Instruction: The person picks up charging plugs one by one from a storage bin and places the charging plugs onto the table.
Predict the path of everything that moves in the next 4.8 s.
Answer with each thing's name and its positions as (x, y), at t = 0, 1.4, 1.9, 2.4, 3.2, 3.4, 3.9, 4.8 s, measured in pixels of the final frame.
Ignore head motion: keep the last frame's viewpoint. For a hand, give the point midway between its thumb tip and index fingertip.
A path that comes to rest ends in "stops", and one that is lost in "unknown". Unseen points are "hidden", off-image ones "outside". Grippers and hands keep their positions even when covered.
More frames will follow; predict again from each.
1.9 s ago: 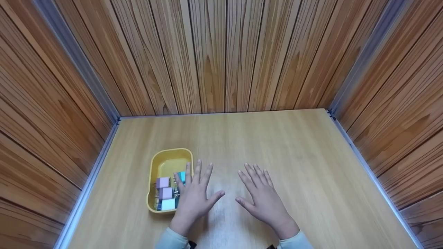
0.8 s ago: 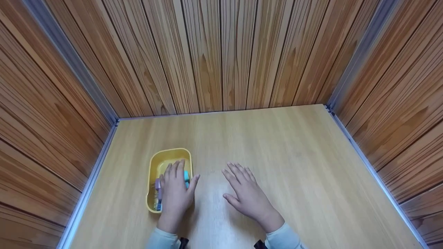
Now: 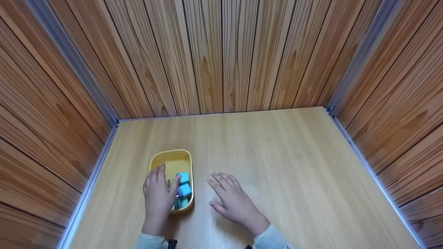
left hand: (174, 171) (155, 177) (151, 182) (152, 185) stops
right hand: (213, 191) (192, 198) (185, 195) (183, 194) (180, 194) (180, 193) (181, 192) (181, 190)

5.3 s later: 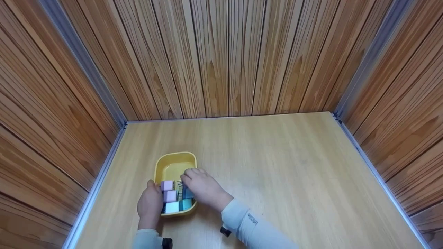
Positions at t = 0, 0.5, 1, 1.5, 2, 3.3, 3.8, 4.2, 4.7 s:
yellow plastic storage bin: (175, 183) (176, 183) (180, 182) (181, 181) stops
left hand: (158, 186) (159, 185) (164, 183) (165, 182) (167, 180) stops
right hand: (189, 182) (201, 169) (211, 164) (213, 164) (214, 164) (213, 162) (212, 161) (213, 161) (216, 158)

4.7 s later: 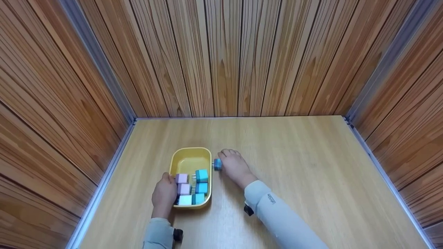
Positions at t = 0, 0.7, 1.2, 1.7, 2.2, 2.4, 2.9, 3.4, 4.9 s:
right hand: (224, 158) (215, 159) (208, 167) (204, 170) (204, 172) (204, 172) (202, 173) (202, 175) (206, 168)

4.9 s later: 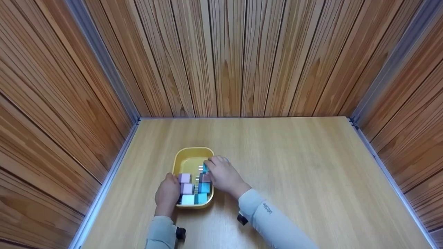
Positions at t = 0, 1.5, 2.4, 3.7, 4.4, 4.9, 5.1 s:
teal charging plug: (206, 168) (222, 170) (221, 174) stops
right hand: (209, 168) (226, 166) (225, 171) stops

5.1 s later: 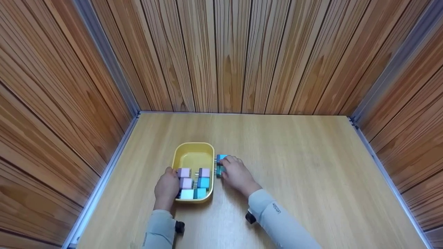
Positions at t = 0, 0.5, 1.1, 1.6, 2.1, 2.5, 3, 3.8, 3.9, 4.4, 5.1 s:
right hand: (224, 167) (222, 165) (217, 165) (209, 170) (205, 175) (200, 180) (195, 187) (192, 183) stops

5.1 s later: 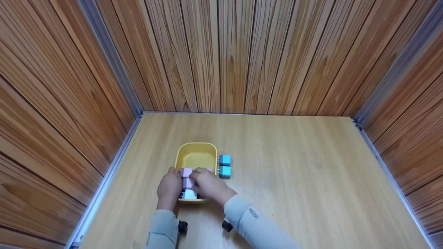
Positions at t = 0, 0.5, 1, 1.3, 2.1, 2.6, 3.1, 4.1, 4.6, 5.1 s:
pink charging plug: (188, 183) (189, 182) (192, 183) (194, 181) (206, 178) (211, 177) (217, 177) (226, 179) (227, 181) (225, 183)
right hand: (194, 184) (196, 184) (197, 182) (199, 181) (210, 177) (215, 177) (220, 177) (229, 179) (232, 180) (230, 183)

